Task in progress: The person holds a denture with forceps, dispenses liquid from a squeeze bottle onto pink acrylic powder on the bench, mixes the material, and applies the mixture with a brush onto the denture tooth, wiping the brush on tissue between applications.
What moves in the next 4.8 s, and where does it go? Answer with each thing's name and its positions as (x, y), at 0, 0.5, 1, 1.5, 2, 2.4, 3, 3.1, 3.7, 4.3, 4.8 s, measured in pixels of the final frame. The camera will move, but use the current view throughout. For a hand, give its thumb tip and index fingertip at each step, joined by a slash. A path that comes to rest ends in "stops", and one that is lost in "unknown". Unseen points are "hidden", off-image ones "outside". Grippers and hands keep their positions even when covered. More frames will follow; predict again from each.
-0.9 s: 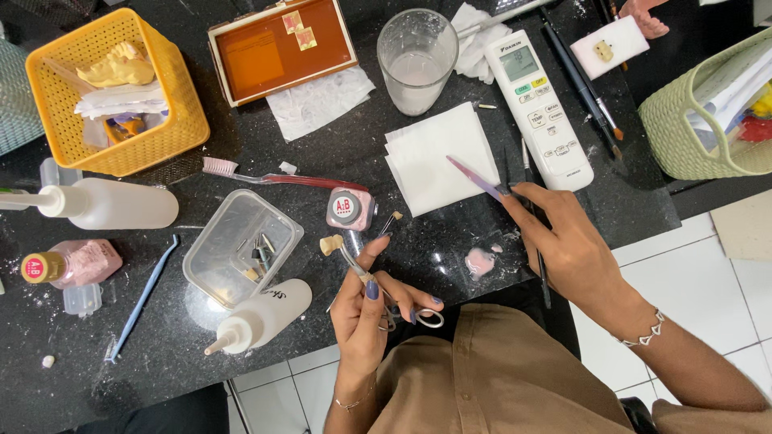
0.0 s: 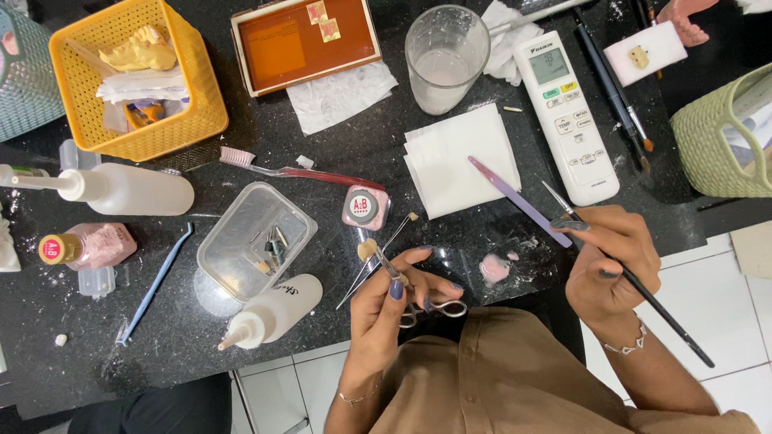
thin black paintbrush: (627, 274) (623, 275) (602, 250) (621, 231) (613, 221) (605, 203) (646, 188) (641, 144) outside (565, 237) (555, 241)
metal ring-handled forceps: (408, 287) (454, 334) (422, 314) (428, 317) (431, 319) (433, 318) (427, 321) (426, 322) (415, 321) (409, 311) (410, 311)
small ivory denture teeth: (368, 250) (450, 292) (453, 246) (464, 262) (468, 264) (467, 263) (465, 265) (464, 265) (457, 265) (438, 252) (439, 252)
left hand: (401, 284)/(429, 258) (447, 312)/(464, 282) (435, 285)/(464, 276) (443, 292)/(465, 271) (447, 294)/(468, 274) (449, 293)/(470, 272) (443, 294)/(467, 273) (442, 295)/(466, 275) (433, 295)/(458, 274) (419, 286)/(446, 264) (421, 287)/(447, 265)
right hand: (604, 266)/(580, 227) (595, 270)/(578, 240) (556, 227)/(554, 214) (568, 232)/(554, 227) (550, 227)/(541, 230) (531, 225)/(532, 234) (585, 184)/(585, 171) (595, 143)/(586, 127) (499, 25)/(493, 19) (549, 223)/(539, 214) (538, 242)/(533, 221)

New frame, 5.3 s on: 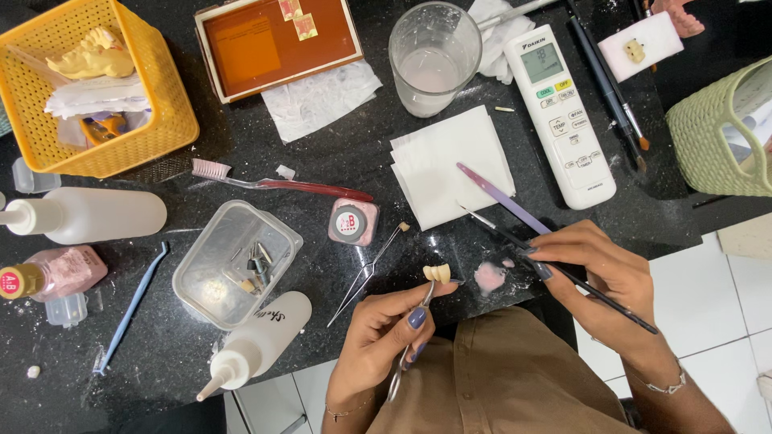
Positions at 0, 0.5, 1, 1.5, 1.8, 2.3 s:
thin black paintbrush: (556, 268) (556, 280) (639, 256) (617, 253) stops
right hand: (540, 270)/(534, 251) (539, 285)/(542, 268) (576, 262)/(554, 260) (551, 266)/(542, 266) (549, 264)/(541, 264) (542, 264)/(537, 266)

